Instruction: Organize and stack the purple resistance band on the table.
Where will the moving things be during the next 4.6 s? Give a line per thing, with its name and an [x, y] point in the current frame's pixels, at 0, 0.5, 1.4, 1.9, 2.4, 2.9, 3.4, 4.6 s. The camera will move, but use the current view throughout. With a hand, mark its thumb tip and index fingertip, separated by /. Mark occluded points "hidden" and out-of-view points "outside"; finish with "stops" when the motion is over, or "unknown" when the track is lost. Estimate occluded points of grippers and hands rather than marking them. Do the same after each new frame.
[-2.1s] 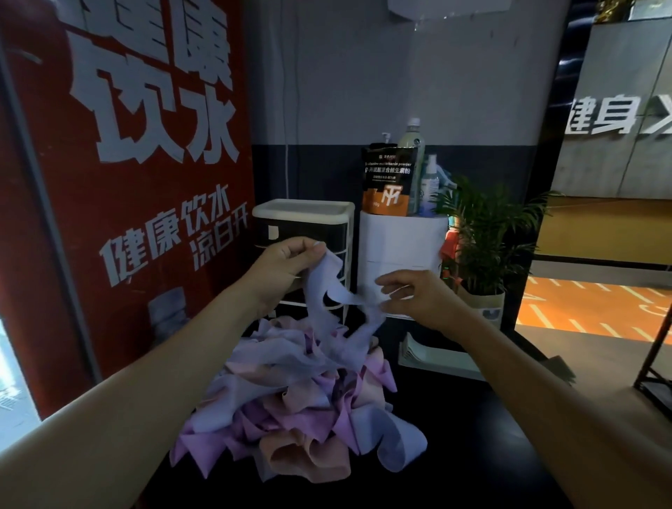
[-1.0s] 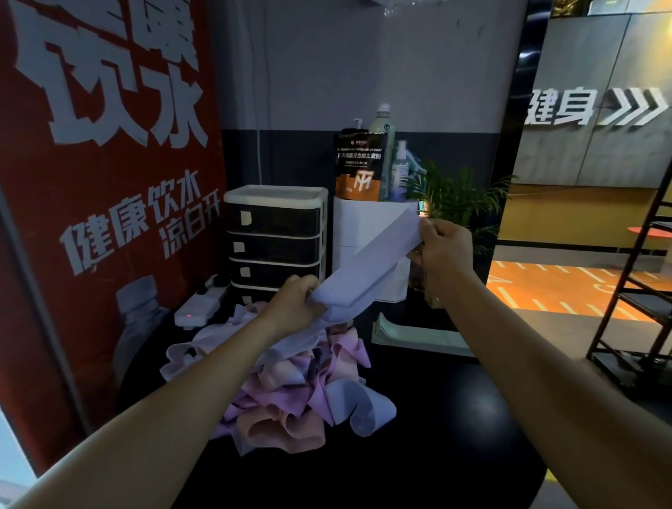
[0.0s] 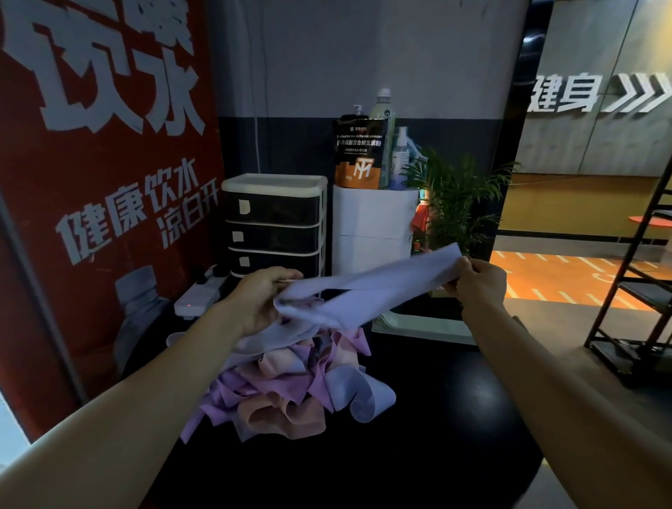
purple resistance band: [370, 291] [375, 284] [425, 293] [455, 298] [463, 289] [476, 328] [459, 357] [459, 358]
left hand: [297, 275]/[307, 278] [301, 292]/[295, 286] [358, 284]/[360, 268] [435, 224]/[439, 213] [464, 287]/[456, 264] [392, 333]/[390, 335] [372, 337]/[372, 339] [397, 355]/[401, 345]
right hand: [462, 258]/[447, 270] [464, 265]/[453, 268] [477, 229]/[462, 238] [479, 208]/[461, 218] [484, 218]/[480, 212] [560, 311]/[557, 312] [529, 364]/[527, 367] [473, 370]/[468, 359]

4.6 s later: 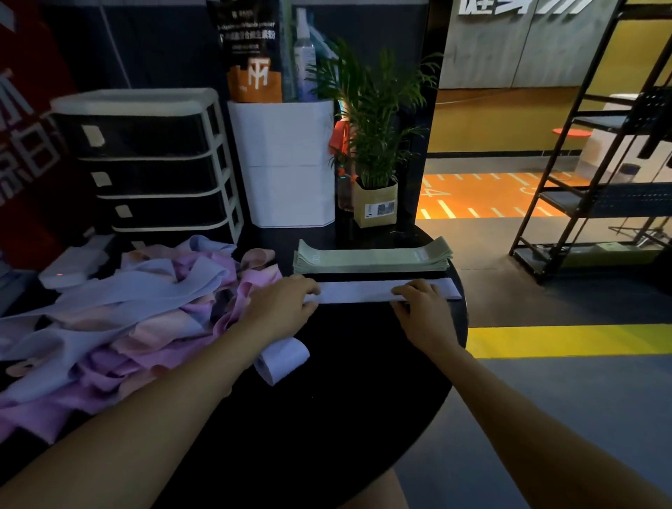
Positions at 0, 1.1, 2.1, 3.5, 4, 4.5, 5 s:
purple resistance band: [373, 291] [291, 305] stops
purple resistance band: [280, 358] [245, 314] [174, 278] [149, 264] [182, 249] [173, 275] [226, 252]
left hand: [314, 296]/[320, 285] [204, 320]/[207, 331] [126, 197]/[139, 212] [145, 164]/[162, 148] [97, 147]/[128, 166] [140, 159]/[166, 172] [239, 233]/[239, 205]
right hand: [396, 298]/[392, 288] [259, 279]/[255, 278] [200, 239]/[195, 211] [147, 139]/[162, 140] [238, 151]/[221, 169] [206, 159]/[205, 179] [234, 105]/[234, 148]

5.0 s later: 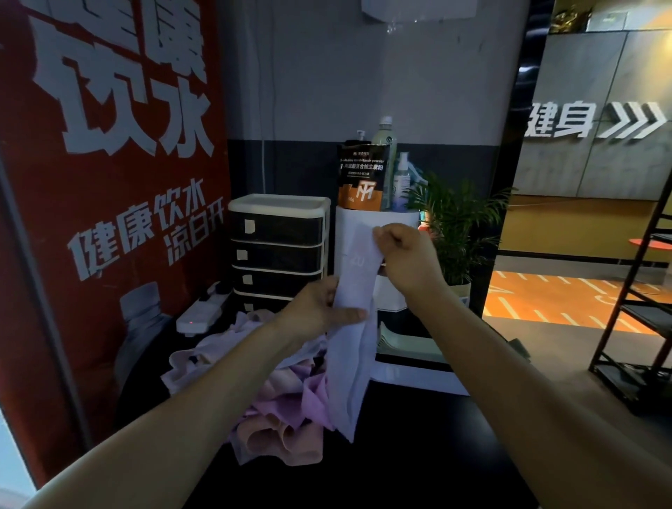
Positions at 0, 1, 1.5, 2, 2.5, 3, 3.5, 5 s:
purple resistance band: [355, 327] [439, 304] [461, 347] [463, 372] [464, 372] [466, 375] [462, 378] [422, 376]
purple resistance band: [227, 354] [227, 354] [227, 354] [227, 354] [227, 354] [227, 354] [227, 354] [285, 355]
left hand: [365, 314]/[363, 293] [353, 323]/[347, 327] [366, 329]/[366, 329] [372, 358]/[372, 354] [385, 370]/[391, 359] [382, 381]/[377, 363] [383, 378]/[382, 368] [265, 340]/[268, 346]
right hand: [378, 229]/[373, 256] [522, 268]/[508, 278] [536, 362]/[530, 367] [536, 393]/[532, 403] [499, 385]/[499, 372] [472, 389]/[465, 384] [473, 390]/[467, 389] [306, 359]/[303, 350]

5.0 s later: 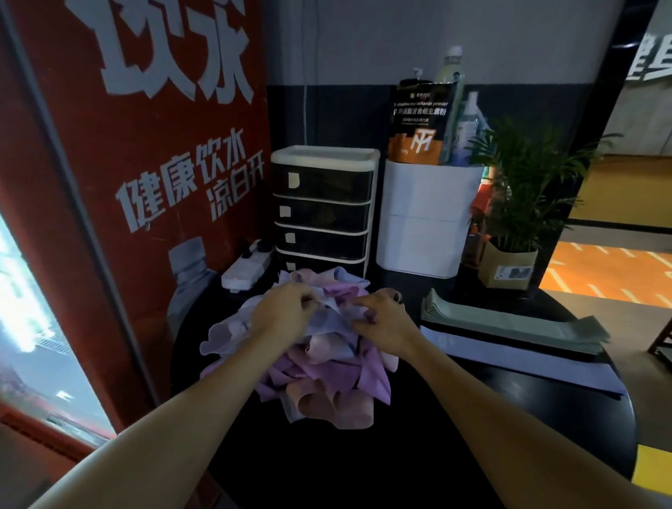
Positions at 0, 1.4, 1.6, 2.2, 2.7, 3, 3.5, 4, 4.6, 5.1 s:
purple resistance band: [328, 316] [337, 285] [351, 278] [379, 255] [392, 247] [378, 255] [363, 275] [349, 262] [397, 239] [473, 301]
left hand: [313, 300]/[315, 306] [344, 179]/[352, 180] [347, 173]/[357, 185] [398, 153]/[412, 152] [384, 111]/[393, 132] [360, 165]/[360, 179] [315, 196]/[328, 199] [337, 195]/[347, 195] [362, 155]/[372, 154] [408, 263]/[403, 254]
right hand: [354, 323]/[351, 313] [366, 183]/[352, 179] [375, 172]/[366, 180] [420, 138]/[422, 151] [400, 210]/[393, 233] [406, 257]/[421, 265] [436, 343]/[445, 344] [401, 298]/[398, 279] [433, 293]/[433, 295] [578, 341]/[579, 341]

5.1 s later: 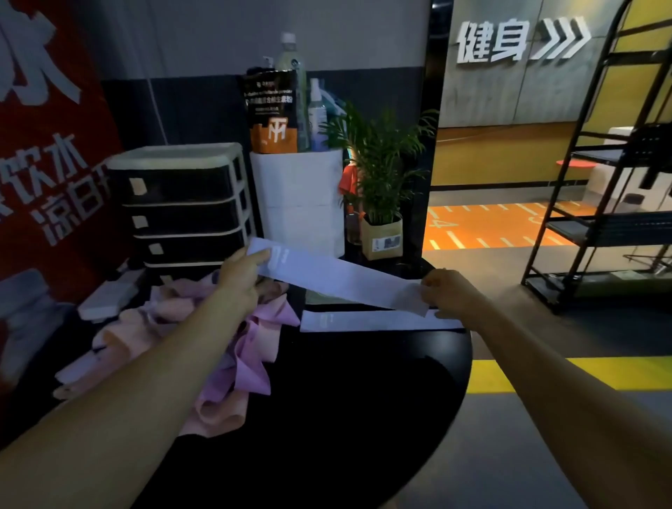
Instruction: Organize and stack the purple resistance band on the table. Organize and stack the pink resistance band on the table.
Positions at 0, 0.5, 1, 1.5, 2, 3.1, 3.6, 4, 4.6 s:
purple resistance band: [338, 278] [386, 311] [381, 314] [380, 314] [380, 315] [267, 327] stops
purple resistance band: hidden [174, 336] [174, 336] [174, 336] [174, 336] hidden [161, 341] [179, 269] [200, 234]
pink resistance band: hidden [189, 312] [189, 312] [189, 312] [189, 312] [176, 317] [141, 330] [132, 293] [142, 251]
left hand: [269, 254]/[266, 246] [301, 310]/[307, 301] [307, 322]/[313, 302] [300, 330]/[305, 316] [297, 333]/[307, 319] [162, 330]/[175, 319] [137, 338]/[134, 323] [108, 313]/[109, 306] [102, 279]/[101, 279]
right hand: [424, 294]/[422, 293] [461, 303]/[458, 295] [451, 308]/[445, 296] [396, 322]/[390, 320] [398, 322]/[392, 320] [212, 326]/[209, 324] [170, 318]/[171, 319] [186, 234]/[186, 237] [208, 174]/[198, 173]

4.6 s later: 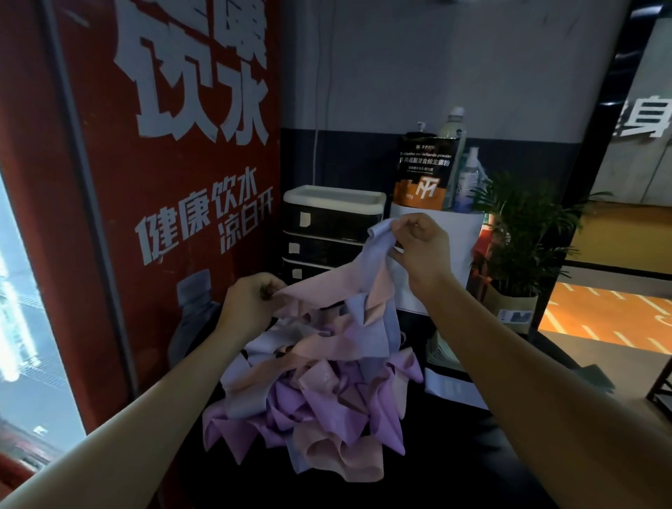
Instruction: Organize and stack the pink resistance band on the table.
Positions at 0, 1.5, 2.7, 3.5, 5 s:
purple resistance band: [378, 278] [316, 287] [308, 339] [313, 243] [444, 335]
pink resistance band: [336, 285] [378, 280] [367, 212] [329, 328] [329, 328]
left hand: [282, 297]/[287, 298] [268, 255]/[275, 269] [284, 255]/[283, 266] [310, 161]/[328, 162] [467, 258]/[462, 257]
right hand: [394, 226]/[392, 225] [418, 262]/[411, 270] [394, 144]/[385, 139] [352, 210]/[340, 200] [464, 249]/[455, 246]

